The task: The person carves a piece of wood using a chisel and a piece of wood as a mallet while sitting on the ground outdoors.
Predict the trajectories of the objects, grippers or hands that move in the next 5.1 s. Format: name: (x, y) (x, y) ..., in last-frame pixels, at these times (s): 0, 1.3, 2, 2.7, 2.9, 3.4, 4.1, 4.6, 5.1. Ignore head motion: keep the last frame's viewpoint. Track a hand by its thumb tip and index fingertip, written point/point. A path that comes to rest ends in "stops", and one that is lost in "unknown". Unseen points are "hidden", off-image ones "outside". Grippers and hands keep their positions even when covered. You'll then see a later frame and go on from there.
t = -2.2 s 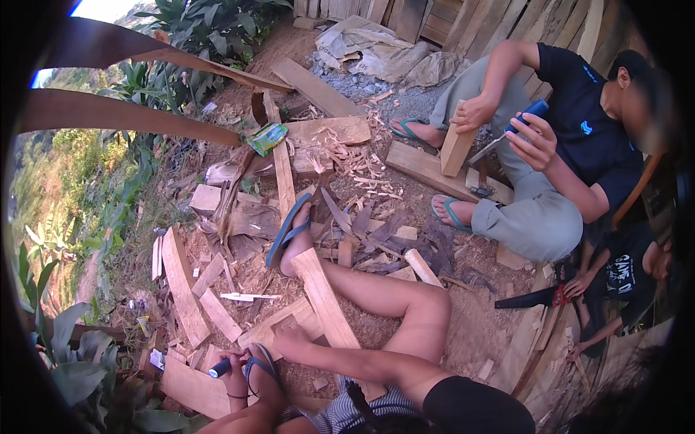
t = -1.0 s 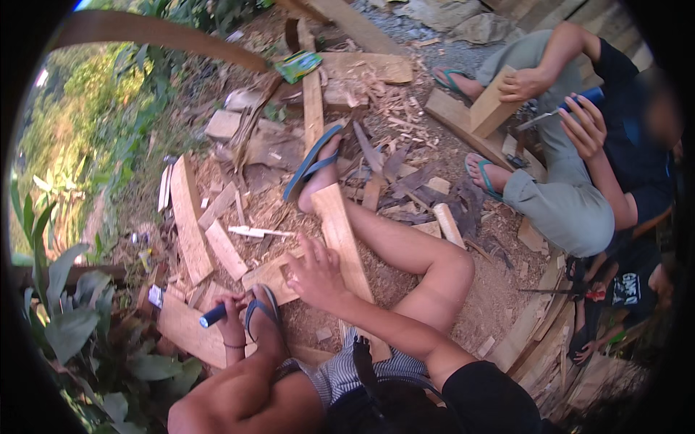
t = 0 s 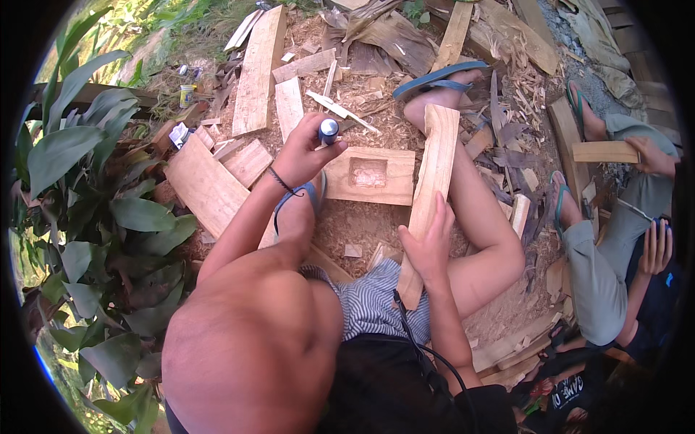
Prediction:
blue-handled chisel: (328, 132) (311, 155) (307, 138) (314, 150) (313, 162) (315, 174) (317, 179) stops
left hand: (342, 145)/(338, 129) (317, 168)/(320, 149) (325, 143)/(310, 127) (334, 161)/(329, 141) (330, 175)/(327, 156) (332, 189)/(331, 173) (334, 194)/(333, 179) stops

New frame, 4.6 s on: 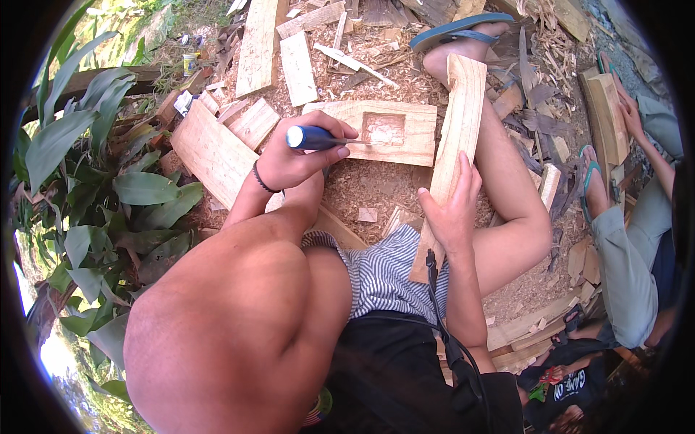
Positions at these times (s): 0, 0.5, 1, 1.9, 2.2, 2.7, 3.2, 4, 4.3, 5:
blue-handled chisel: (323, 139) (323, 140) (321, 140) (322, 141) (321, 142) (353, 142) (341, 135) (337, 136) stops
long wooden plank mallet: (454, 165) (455, 164) (453, 164) (454, 164) (453, 164) (458, 166) (467, 135) (430, 175) stops
left hand: (343, 156)/(341, 138) (344, 158)/(342, 140) (344, 158)/(342, 139) (345, 161)/(345, 142) (346, 162)/(347, 143) (368, 158)/(370, 140) (362, 159)/(361, 141) stops
right hand: (426, 191)/(466, 153) (426, 191)/(466, 152) (426, 191)/(466, 152) (427, 191)/(466, 152) (426, 191)/(466, 152) (444, 216)/(472, 160) (449, 225)/(488, 151) (422, 218)/(448, 166) (419, 217)/(446, 166) (416, 217)/(445, 165)

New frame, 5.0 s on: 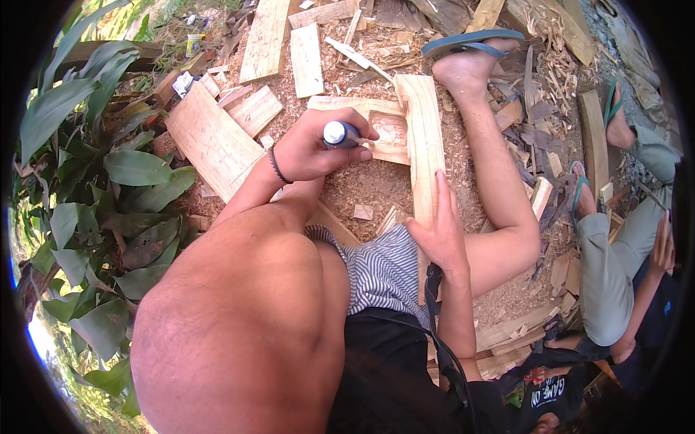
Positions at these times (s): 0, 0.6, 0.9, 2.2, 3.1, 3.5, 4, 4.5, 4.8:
blue-handled chisel: (344, 136) (343, 136) (344, 137) (332, 135) (323, 119) (322, 122) (319, 117) (312, 111) (319, 121)
long wooden plank mallet: (427, 177) (427, 177) (427, 177) (330, 179) (426, 172) stops
left hand: (368, 158)/(371, 137) (367, 159)/(370, 138) (368, 161)/(371, 139) (351, 150)/(351, 136) (332, 132)/(330, 111) (334, 132)/(332, 115) (334, 125)/(330, 110) (324, 117)/(320, 100) (331, 128)/(328, 110)
right hand: (413, 218)/(445, 170) (414, 218)/(445, 169) (414, 218)/(445, 170) (383, 282)/(410, 225) (404, 212)/(433, 170) stops

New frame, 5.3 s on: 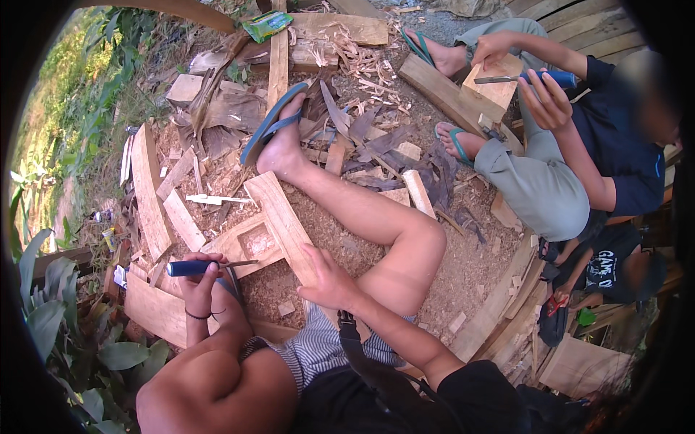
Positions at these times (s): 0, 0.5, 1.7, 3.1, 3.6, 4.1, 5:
blue-handled chisel: (205, 267) (203, 267) (201, 268) (209, 263) (209, 265) (210, 266) (225, 247)
long wooden plank mallet: (298, 250) (298, 249) (295, 246) (305, 251) (305, 252) (306, 251) (276, 229)
left hand: (215, 266)/(205, 256) (212, 264)/(204, 256) (209, 266)/(201, 257) (226, 266)/(216, 256) (228, 268)/(218, 258) (229, 269)/(221, 260) (243, 260)/(235, 250)
right hand: (302, 290)/(305, 244) (301, 289)/(306, 243) (302, 289)/(305, 242) (309, 285)/(311, 239) (306, 285)/(310, 239) (308, 285)/(311, 240) (312, 297)/(304, 229)

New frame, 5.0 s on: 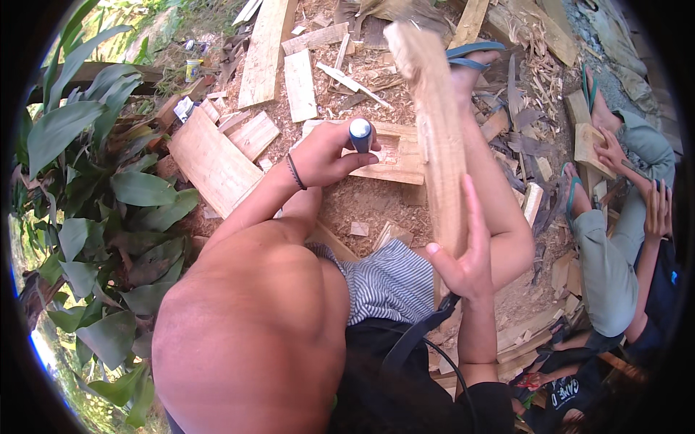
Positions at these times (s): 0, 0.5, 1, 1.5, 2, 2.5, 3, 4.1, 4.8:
blue-handled chisel: (362, 136) (348, 134) (339, 136) (350, 140) (344, 142) (338, 145) (294, 151) (285, 142) (282, 140)
long wooden plank mallet: (443, 157) (503, 126) (463, 135) (443, 131) (386, 158) (511, 123) (454, 187) (448, 203) (448, 203)
left hand: (373, 160)/(371, 145) (369, 157)/(364, 142) (362, 158)/(354, 150) (367, 162)/(364, 149) (389, 158)/(389, 142) (357, 165)/(359, 150) (308, 154)/(301, 139) (300, 141)/(289, 132) (293, 136)/(284, 126)
right hand: (433, 245)/(468, 176) (449, 259)/(507, 165) (449, 254)/(484, 169) (442, 264)/(474, 172) (414, 271)/(419, 194) (448, 272)/(524, 185) (436, 253)/(466, 192) (378, 157)/(377, 157) (389, 105)/(397, 90)

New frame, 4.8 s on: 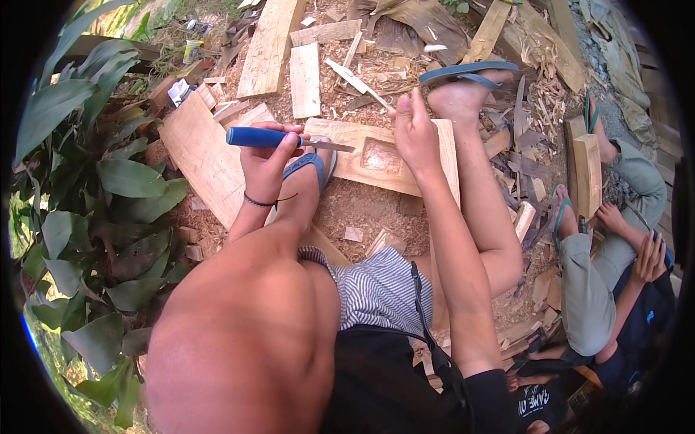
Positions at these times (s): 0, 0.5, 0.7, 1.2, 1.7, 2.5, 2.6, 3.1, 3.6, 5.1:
blue-handled chisel: (281, 140) (344, 135) (340, 134) (342, 142) (343, 146) (346, 149) (346, 149) (357, 157) hidden (356, 154)
long wooden plank mallet: (445, 212) (437, 220) (425, 217) (425, 217) (425, 217) (427, 218) (427, 218) (430, 218) (427, 208) (425, 229)
left hand: (293, 136)/(284, 125) (363, 157)/(361, 134) (362, 157)/(358, 136) (363, 165)/(360, 146) (365, 168)/(363, 152) (367, 172)/(367, 158) (367, 172)/(367, 158) (374, 181)/(374, 165) (396, 182)/(401, 159) (371, 178)/(375, 163)
right hand: (393, 112)/(403, 96) (414, 219)/(460, 186) (404, 225)/(447, 182) (405, 223)/(444, 182) (406, 224)/(446, 183) (407, 223)/(446, 182) (407, 223)/(445, 182) (413, 239)/(442, 192) (452, 283)/(510, 231) (406, 250)/(437, 212)

